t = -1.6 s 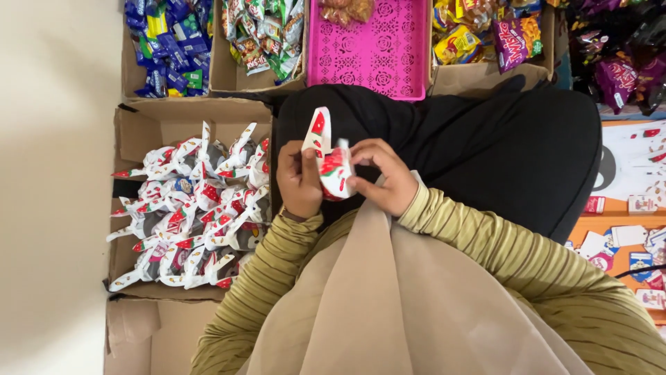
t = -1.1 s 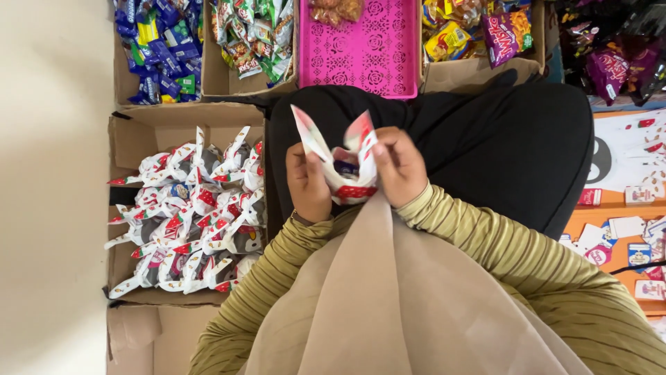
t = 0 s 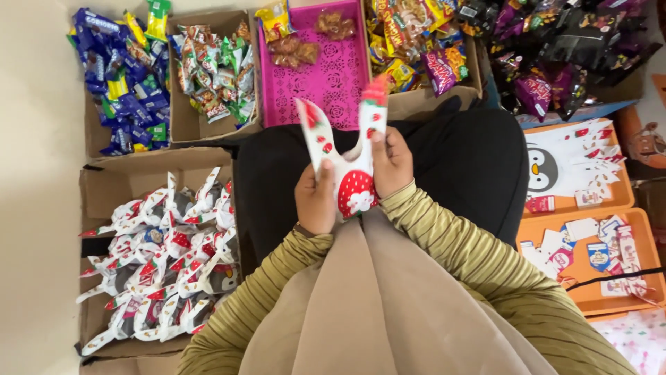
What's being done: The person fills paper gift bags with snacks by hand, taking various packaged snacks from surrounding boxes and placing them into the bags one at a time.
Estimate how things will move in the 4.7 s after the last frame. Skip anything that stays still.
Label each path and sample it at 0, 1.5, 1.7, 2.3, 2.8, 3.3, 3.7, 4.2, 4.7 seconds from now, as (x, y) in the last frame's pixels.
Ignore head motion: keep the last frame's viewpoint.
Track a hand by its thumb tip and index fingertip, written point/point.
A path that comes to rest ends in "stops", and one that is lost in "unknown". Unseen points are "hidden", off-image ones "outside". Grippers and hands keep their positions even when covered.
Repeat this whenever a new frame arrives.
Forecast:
white strawberry-print gift bag: (352, 182) (335, 141) (347, 139) (328, 143) (312, 171) (315, 197) (308, 204) (307, 212) (312, 215)
small pink and white gift tag: hidden hidden (546, 259) (576, 237) (601, 141) (500, 118) (382, 126) (364, 126) (373, 166)
left hand: (328, 159)/(330, 156) (301, 122)/(301, 109) (316, 119)/(312, 98) (293, 132)/(290, 116) (261, 150)/(273, 146) (276, 177)/(297, 170) (274, 187)/(291, 187) (284, 193)/(296, 188) (289, 196)/(300, 191)
right hand: (379, 134)/(372, 130) (564, 254)/(576, 257) (549, 249)/(558, 255) (592, 229)/(590, 229) (604, 147)/(599, 145) (514, 86)/(526, 84) (405, 133)/(395, 101) (379, 156)/(373, 117) (389, 152)/(377, 134)

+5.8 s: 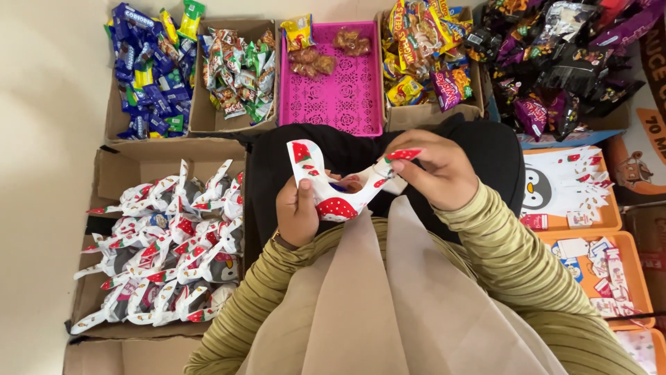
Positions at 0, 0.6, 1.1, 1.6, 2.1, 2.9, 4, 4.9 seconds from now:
white strawberry-print gift bag: (338, 202) (342, 204) (346, 207) (341, 205) (341, 202) (346, 201) (363, 206) (375, 181)
small pink and white gift tag: (392, 183) hidden hidden (380, 214) hidden hidden hidden hidden
left hand: (308, 175)/(325, 177) (302, 174)/(324, 171) (298, 170)/(329, 167) (296, 171)/(327, 168) (300, 173)/(324, 167) (296, 170)/(320, 164) (348, 199)/(370, 201) (359, 178)/(367, 185)
right hand: (389, 164)/(384, 162) (370, 187)/(374, 177) (389, 174)/(385, 165) (365, 193)/(371, 186) (375, 185)/(375, 171) (373, 185)/(359, 180) (365, 193)/(361, 173) (387, 173)/(377, 179)

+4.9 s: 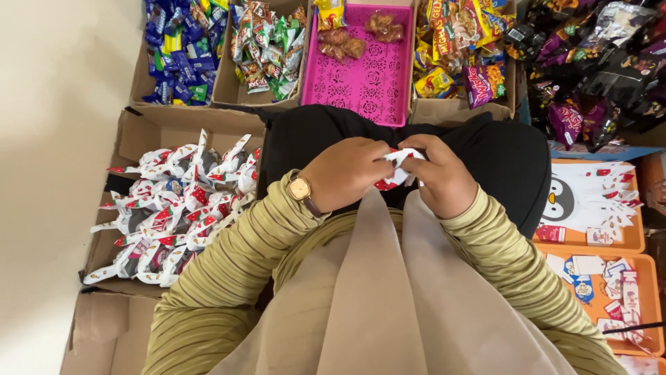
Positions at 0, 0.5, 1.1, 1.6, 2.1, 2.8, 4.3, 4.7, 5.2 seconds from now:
white strawberry-print gift bag: (398, 170) (378, 179) (362, 171) (366, 198) (354, 199) (247, 163) (223, 143) stops
flat penguin-print gift bag: (574, 196) (574, 196) (574, 196) (574, 196) (574, 196) (574, 196) (574, 196) (586, 188) (573, 191)
left hand: (382, 165)/(389, 172) (369, 147)/(383, 122) (329, 137)/(337, 133) (355, 185)/(370, 173) (359, 193)/(355, 187) (234, 168)/(222, 158) (276, 153)/(272, 146) (294, 155)/(278, 151) (299, 154)/(280, 150)
right hand: (411, 163)/(399, 168) (397, 160)/(394, 162) (384, 189)/(389, 190) (365, 187)/(365, 186) (350, 209)/(362, 164) (365, 174)/(369, 119) (555, 207)/(557, 205) (536, 210)/(548, 211) (534, 207)/(538, 213)

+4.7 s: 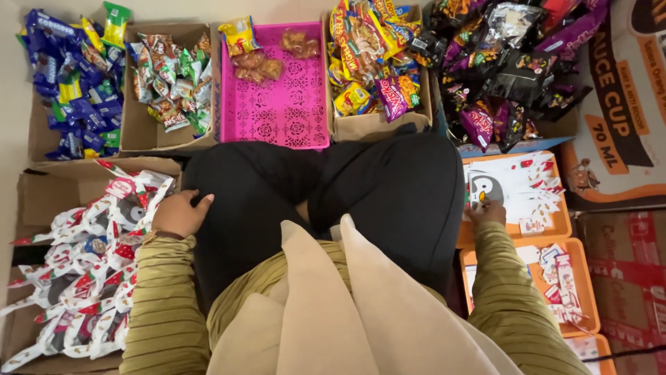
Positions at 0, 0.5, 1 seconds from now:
flat penguin-print gift bag: (502, 187) (493, 189) (487, 190)

